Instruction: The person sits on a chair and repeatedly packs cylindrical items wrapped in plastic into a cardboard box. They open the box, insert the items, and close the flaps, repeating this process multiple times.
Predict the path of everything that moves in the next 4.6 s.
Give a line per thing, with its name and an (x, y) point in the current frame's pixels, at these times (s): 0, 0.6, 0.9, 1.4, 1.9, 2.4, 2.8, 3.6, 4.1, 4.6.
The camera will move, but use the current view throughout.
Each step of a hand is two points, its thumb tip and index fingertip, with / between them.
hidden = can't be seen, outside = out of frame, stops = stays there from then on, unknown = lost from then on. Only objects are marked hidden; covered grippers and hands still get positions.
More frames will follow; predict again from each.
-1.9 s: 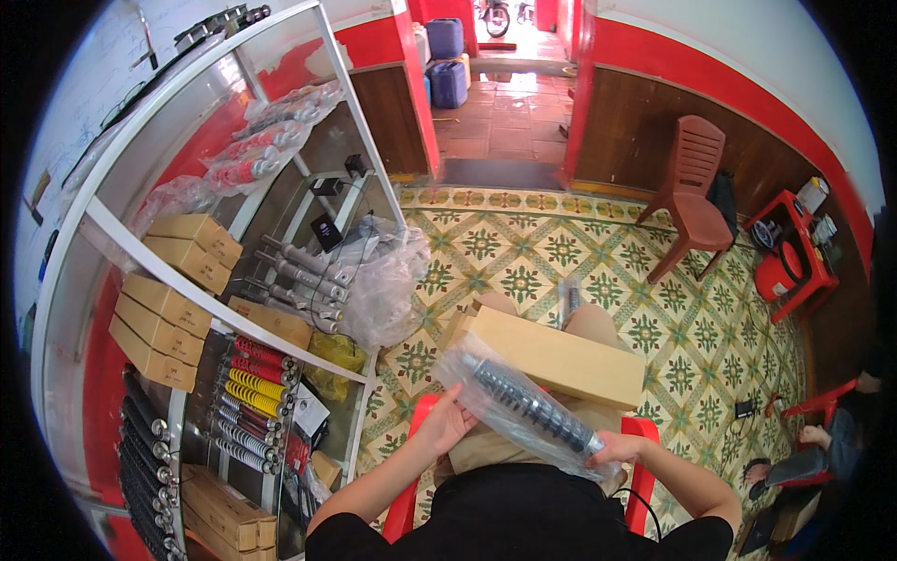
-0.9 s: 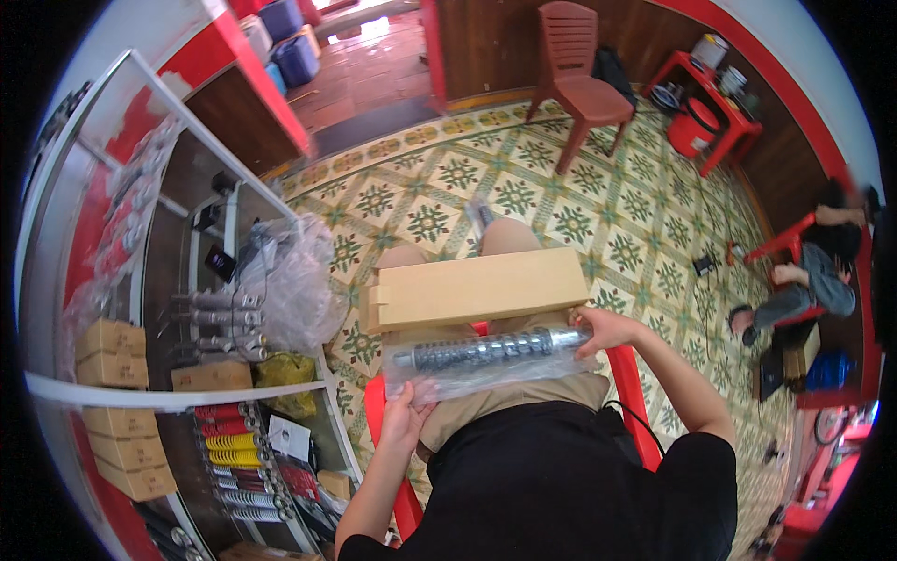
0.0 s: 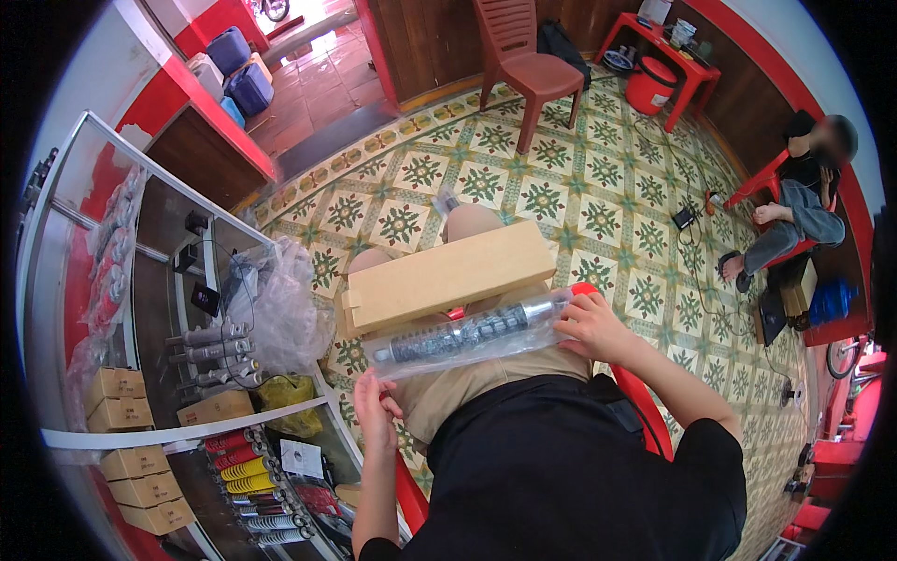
left hand: (372, 379)/(371, 368) (366, 366)/(353, 354) (370, 371)/(354, 346) (333, 371)/(328, 357) (433, 374)/(426, 334) (417, 352)/(413, 350) (420, 361)/(417, 361) (412, 358)/(408, 349) (407, 339)/(406, 338) (393, 338)/(383, 331)
right hand: (566, 344)/(563, 331) (571, 325)/(570, 311) (584, 324)/(577, 313) (596, 320)/(588, 316) (586, 316)/(582, 309) (582, 297)/(578, 290) (584, 314)/(577, 295) (543, 293)/(542, 298) (546, 295)/(554, 290) (545, 295)/(563, 288)

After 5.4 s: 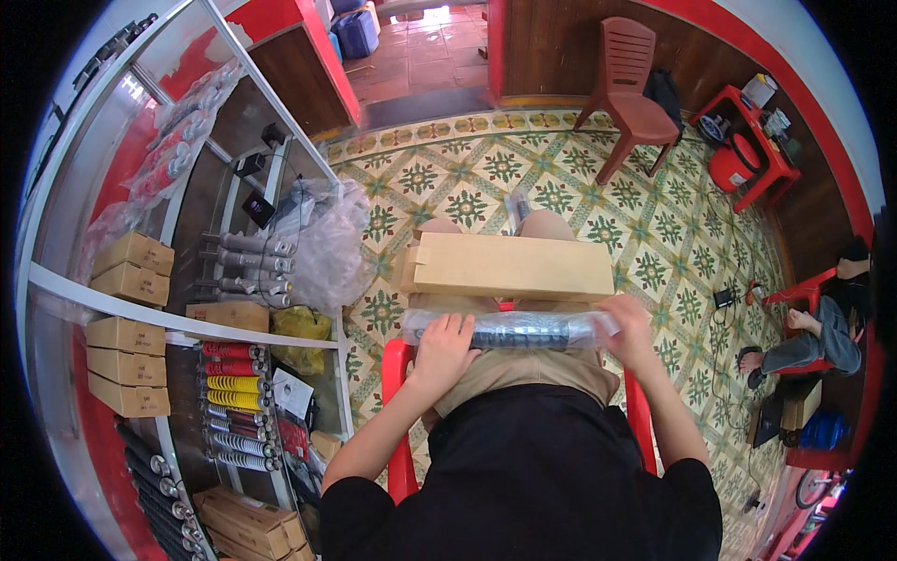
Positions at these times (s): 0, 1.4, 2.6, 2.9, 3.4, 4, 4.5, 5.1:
long brown cardboard box: (510, 266) (510, 266) (510, 266) (511, 257) (503, 214) (492, 214) (520, 237) (519, 256)
plastic-wrapped shock absorber: (507, 331) (513, 339) (618, 326) (644, 345) (640, 342) (809, 262) hidden hidden
left hand: (478, 353)/(472, 320) (464, 343)/(473, 327) (479, 271)/(488, 287) (485, 261)/(484, 267) (494, 241)/(463, 211) (501, 248)/(450, 212) (524, 267)/(490, 220) (537, 286)/(502, 228)
right hand: (592, 320)/(599, 309) (491, 367)/(481, 327) (598, 373)/(590, 324) (647, 386)/(624, 355) (639, 373)/(624, 336) unknown

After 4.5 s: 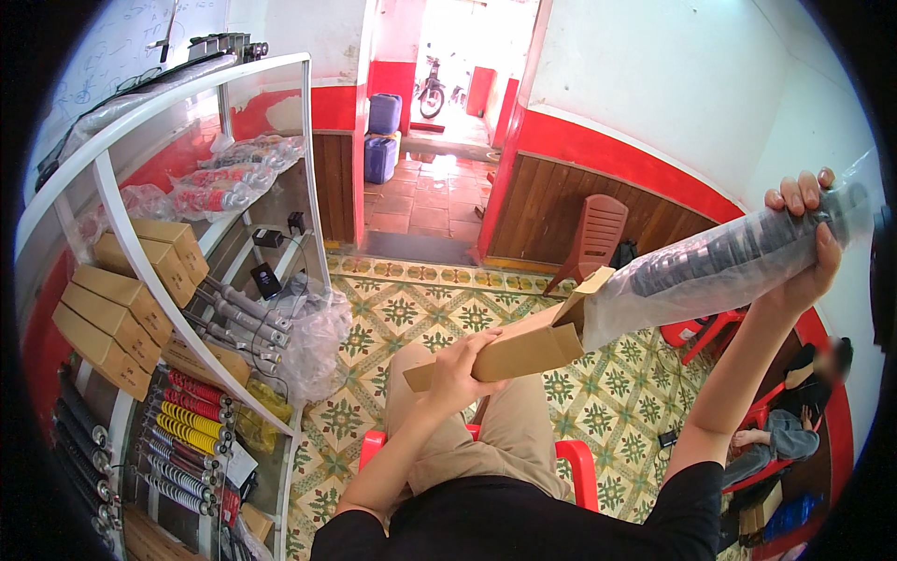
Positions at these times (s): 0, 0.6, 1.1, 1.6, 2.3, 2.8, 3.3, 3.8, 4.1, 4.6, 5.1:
long brown cardboard box: (510, 351) (509, 363) (503, 350) (511, 359) (512, 382) (504, 389) (504, 387) (441, 357) (408, 378) (405, 348) (378, 326)
plastic-wrapped shock absorber: (729, 262) (702, 268) (667, 249) (640, 257) (562, 274) (526, 287) (507, 321) (404, 284) hidden hidden hidden
left hand: (507, 376)/(492, 336) (513, 391)/(497, 344) (500, 382)/(489, 334) (507, 386)/(492, 335) (496, 395)/(488, 346) (501, 390)/(490, 348) (500, 392)/(488, 346) (432, 380)/(424, 356) (383, 369)/(394, 362) (409, 343)/(425, 350) (403, 338)/(415, 335)
right hand: (822, 237)/(818, 177) (802, 237)/(772, 146) (716, 208)/(696, 135) (661, 224)/(651, 168) (540, 255)/(542, 230) (509, 287)/(512, 255) (520, 322)/(516, 297) (549, 272)/(543, 259) (545, 320)/(542, 324) (498, 409)/(503, 408) (484, 429)/(496, 425)

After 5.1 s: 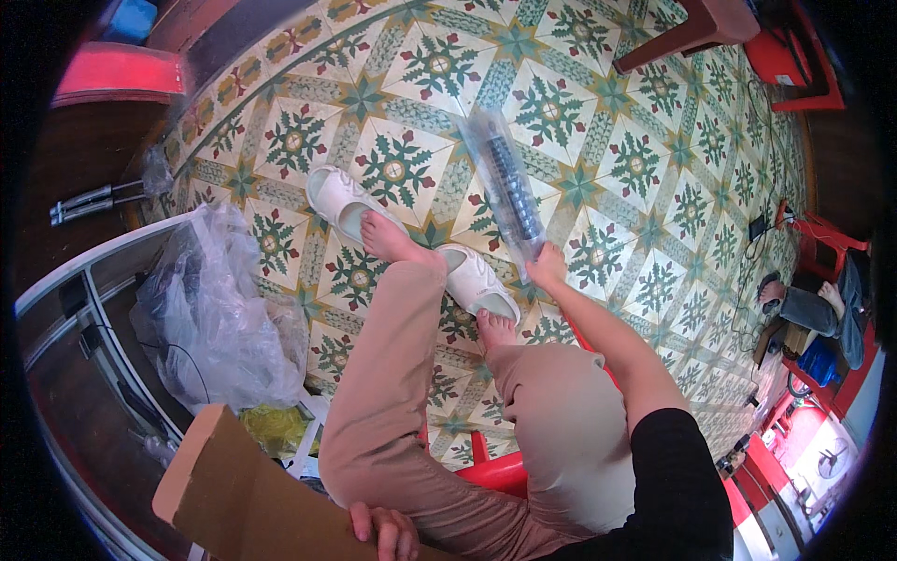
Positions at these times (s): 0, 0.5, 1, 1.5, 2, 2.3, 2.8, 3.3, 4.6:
long brown cardboard box: (287, 519) (295, 516) (382, 479) (485, 558) (493, 450) (501, 499) (488, 500) stops
plastic-wrapped shock absorber: (509, 194) (522, 184) (578, 293) (729, 455) (764, 558) outside outside outside outside
left hand: (341, 527)/(358, 542) (351, 527)/(369, 541) (349, 506)/(403, 479) outside/(473, 551) (547, 475)/(541, 411) (544, 527)/(543, 442) outside (428, 560)/(443, 532) outside
right hand: (529, 262)/(545, 245) (524, 246)/(533, 241) (574, 305)/(573, 300) (675, 375)/(675, 359) (721, 451)/(726, 442) (677, 491)/(685, 476) (622, 528)/(610, 521) (627, 511)/(626, 502) (659, 517)/(662, 518)

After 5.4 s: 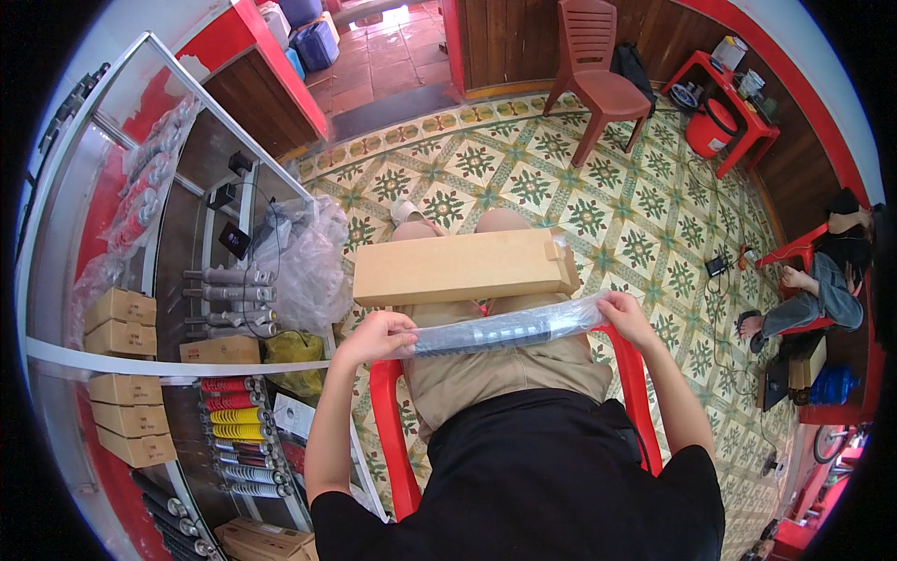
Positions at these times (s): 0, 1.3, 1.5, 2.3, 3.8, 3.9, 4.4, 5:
long brown cardboard box: (461, 266) (461, 266) (461, 266) (461, 266) (380, 251) (385, 253) (482, 269) (485, 273)
plastic-wrapped shock absorber: hidden hidden hidden hidden hidden (318, 211) (495, 224) (500, 239)
plastic-wrapped shock absorber: (498, 330) (500, 330) (498, 331) (501, 337) (678, 255) (690, 221) (809, 139) hidden
left hand: (415, 339)/(414, 334) (424, 355)/(428, 327) (425, 354)/(424, 329) (440, 331)/(447, 306) (407, 288)/(379, 263) (421, 299)/(387, 270) (486, 323)/(439, 288) (487, 324)/(443, 293)
right hand: (597, 304)/(592, 307) (472, 359)/(449, 328) (458, 357)/(444, 330) (483, 351)/(466, 347) (784, 149)/(754, 135) (803, 120)/(771, 106) unknown

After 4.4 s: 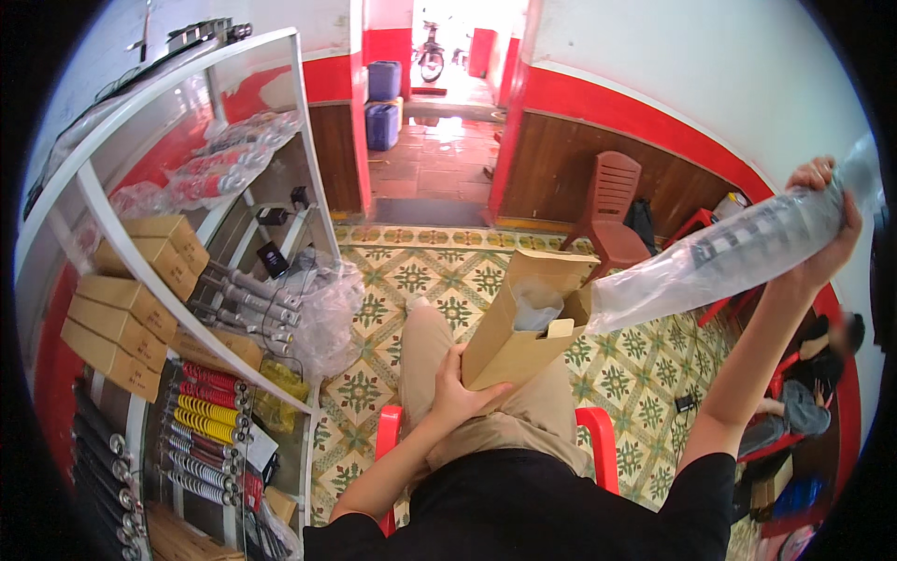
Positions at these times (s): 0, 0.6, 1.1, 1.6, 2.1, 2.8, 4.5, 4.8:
long brown cardboard box: (516, 341) (515, 347) (509, 356) (493, 361) (485, 359) (498, 373) (490, 391) (494, 397)
plastic-wrapped shock absorber: (533, 311) (531, 325) (522, 332) (488, 329) (475, 322) (472, 343) (474, 352) (474, 358)
plastic-wrapped shock absorber: (736, 252) (738, 236) (672, 218) (591, 261) (538, 313) (522, 342) (512, 346) (516, 359)
left hand: (507, 384)/(477, 349) (504, 387)/(478, 355) (505, 391)/(476, 355) (490, 391)/(462, 356) (484, 390)/(457, 355) (477, 351)/(421, 301) (480, 383)/(467, 357) (489, 395)/(469, 361)
right hand: (844, 204)/(826, 166) (820, 228)/(786, 121) (682, 203)/(660, 161) (561, 298)/(555, 242) (521, 341)/(529, 289) (515, 364)/(555, 279) (528, 366)/(503, 357) (515, 388)/(505, 367)

